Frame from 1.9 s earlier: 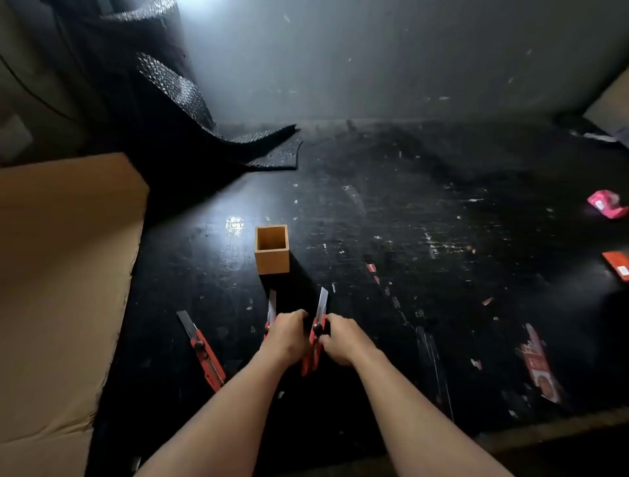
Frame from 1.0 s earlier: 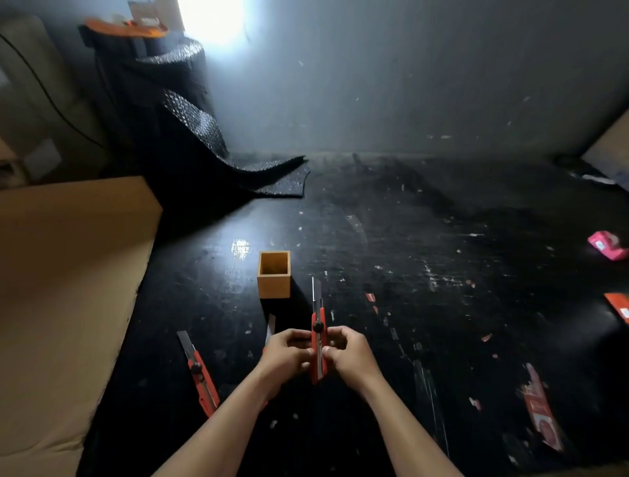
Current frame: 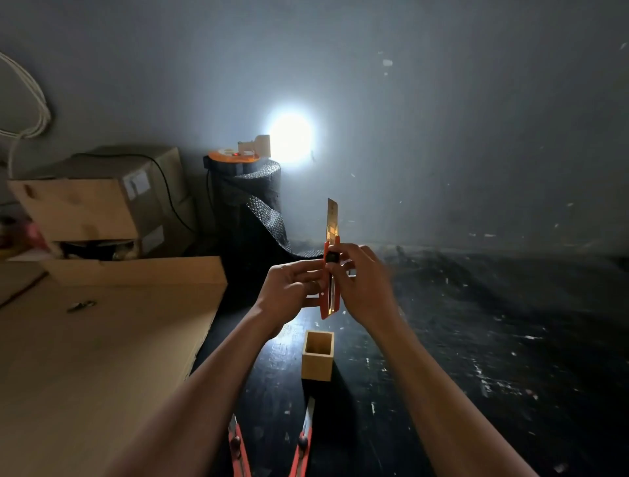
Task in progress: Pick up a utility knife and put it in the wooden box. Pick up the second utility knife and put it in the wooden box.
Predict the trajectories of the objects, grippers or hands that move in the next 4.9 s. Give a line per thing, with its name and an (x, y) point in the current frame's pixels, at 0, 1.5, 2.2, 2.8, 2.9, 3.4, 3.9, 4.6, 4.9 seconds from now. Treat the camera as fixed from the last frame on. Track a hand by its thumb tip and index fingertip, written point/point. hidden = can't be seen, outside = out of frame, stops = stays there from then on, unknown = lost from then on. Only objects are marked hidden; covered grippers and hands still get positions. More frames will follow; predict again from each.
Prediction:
red utility knife: (330, 264) (330, 245) (326, 280) (325, 292) (325, 301) (321, 332) stops
left hand: (320, 286)/(329, 267) (321, 259)/(326, 235) (312, 300)/(323, 275) (311, 332)/(303, 309) (314, 346)/(302, 317) (329, 352)/(312, 327) (316, 356)/(296, 329) (297, 450)/(301, 440) (302, 460)/(303, 442)
right hand: (331, 262)/(329, 248) (332, 269)/(330, 261) (328, 267)/(335, 243) (333, 285)/(329, 260) (334, 296)/(327, 272) (323, 329)/(321, 313) (338, 327)/(334, 310) (310, 446)/(309, 437) (311, 465)/(307, 442)

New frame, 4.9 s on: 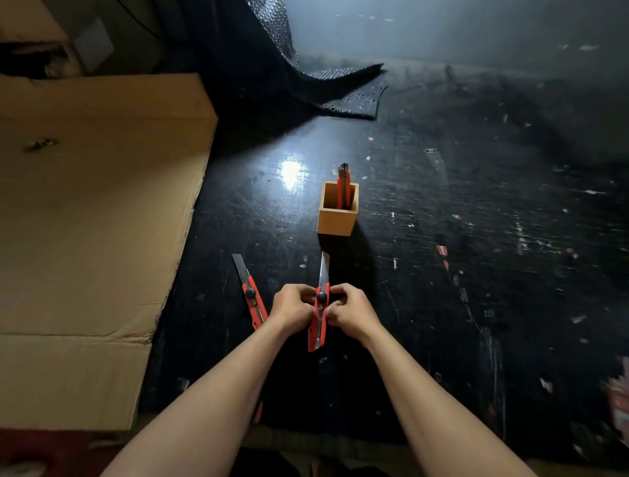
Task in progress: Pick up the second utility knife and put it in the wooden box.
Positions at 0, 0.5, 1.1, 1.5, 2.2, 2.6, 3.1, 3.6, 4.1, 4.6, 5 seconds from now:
red utility knife: (320, 304) (323, 306) (337, 246) (371, 132) (406, 44) (404, 29) outside outside outside (400, 90) (366, 137)
left hand: (320, 311)/(320, 295) (334, 303)/(328, 287) (328, 254)/(331, 232) (346, 165)/(363, 120) (369, 78)/(394, 4) (374, 44)/outside (389, 15)/outside outside outside (371, 98)/(392, 48) (333, 154)/(332, 136)
right hand: (329, 315)/(324, 296) (325, 279)/(323, 276) (341, 240)/(332, 228) (379, 134)/(381, 106) (404, 48)/(402, 30) (401, 66)/(401, 46) (392, 83)/(398, 54) (420, 49)/(424, 25) (411, 54)/(408, 35) (409, 44)/outside (370, 105)/(378, 87)

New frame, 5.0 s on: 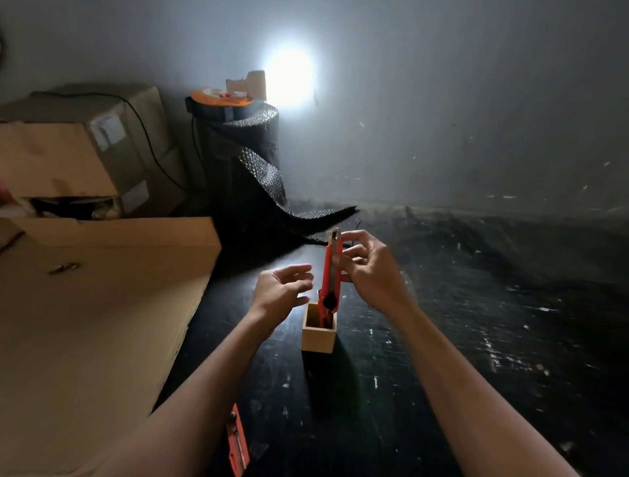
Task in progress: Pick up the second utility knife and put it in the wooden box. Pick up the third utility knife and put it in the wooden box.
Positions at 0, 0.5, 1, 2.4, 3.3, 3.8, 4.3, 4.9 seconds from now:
red utility knife: (331, 275) (321, 296) (314, 310) stops
red utility knife: (236, 439) (236, 439) (236, 439) (225, 416) (329, 275) (354, 236) (359, 252) (355, 236)
left hand: (309, 284)/(309, 270) (313, 319)/(305, 303) (307, 320)/(308, 307) (236, 446)/(242, 419) (321, 292)/(330, 265) (326, 253)/(345, 231) (332, 254)/(344, 229) (329, 241)/(341, 208)
right hand: (333, 254)/(338, 242) (323, 280)/(322, 275) (321, 293)/(318, 289) (243, 448)/(236, 429) (338, 267)/(341, 257) (358, 215)/(352, 208) (354, 255)/(346, 244) (344, 256)/(347, 235)

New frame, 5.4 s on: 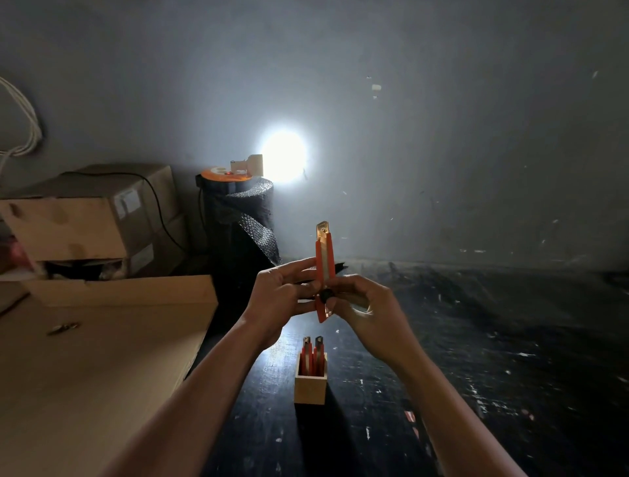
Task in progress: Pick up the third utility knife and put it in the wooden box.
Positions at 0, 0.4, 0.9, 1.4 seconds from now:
red utility knife: (324, 271) (320, 287) (325, 314) (318, 350)
left hand: (316, 287)/(325, 262) (313, 303)/(319, 278) (299, 341)/(300, 329) (302, 365)/(293, 354)
right hand: (327, 297)/(323, 284) (327, 289)/(327, 277) (328, 306)/(330, 304) (319, 346)/(317, 343)

